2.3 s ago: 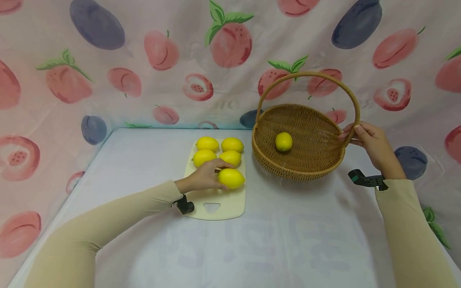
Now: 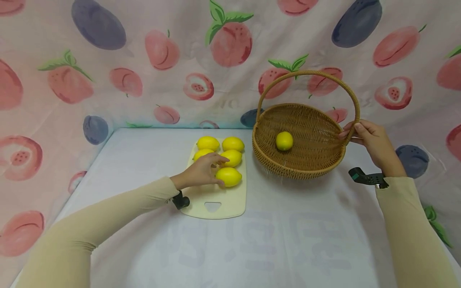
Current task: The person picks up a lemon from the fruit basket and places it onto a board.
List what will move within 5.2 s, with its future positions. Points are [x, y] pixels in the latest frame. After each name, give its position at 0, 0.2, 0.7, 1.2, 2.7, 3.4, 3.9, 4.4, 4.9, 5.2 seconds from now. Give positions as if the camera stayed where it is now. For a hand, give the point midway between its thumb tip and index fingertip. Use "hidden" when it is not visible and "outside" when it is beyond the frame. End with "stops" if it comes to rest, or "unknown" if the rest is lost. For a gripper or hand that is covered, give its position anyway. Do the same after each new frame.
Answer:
yellow lemon: [285, 141] [285, 141] [285, 141] [285, 141] [285, 142] [286, 151] [283, 154] [283, 155] [288, 157] [289, 157]
left hand: [228, 172] [229, 164] [242, 138] [281, 124] [294, 138] [287, 146] [287, 154] [285, 154] [291, 155] [293, 156]

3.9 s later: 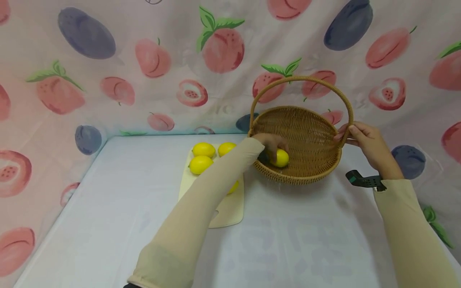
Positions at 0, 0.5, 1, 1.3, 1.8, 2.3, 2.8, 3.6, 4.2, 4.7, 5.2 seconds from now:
yellow lemon: [279, 158] [279, 159] [285, 160] [286, 161] [289, 158] [297, 142] [299, 127] [289, 116] [270, 124] [228, 149] [199, 169]
left hand: [284, 157] [281, 158] [287, 158] [290, 160] [292, 156] [299, 142] [301, 127] [292, 114] [272, 122] [231, 147] [201, 167]

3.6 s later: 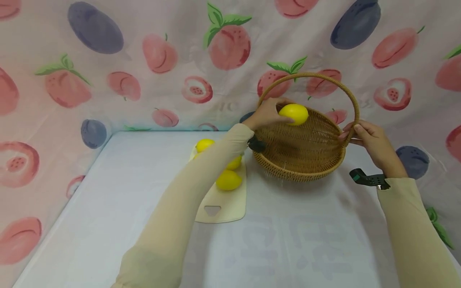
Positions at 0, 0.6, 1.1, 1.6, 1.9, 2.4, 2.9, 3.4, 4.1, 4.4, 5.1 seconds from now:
yellow lemon: [294, 114] [275, 122] [232, 146] [203, 165] [196, 171] [199, 178] stops
left hand: [296, 113] [276, 120] [235, 144] [205, 164] [199, 170] [201, 176] stops

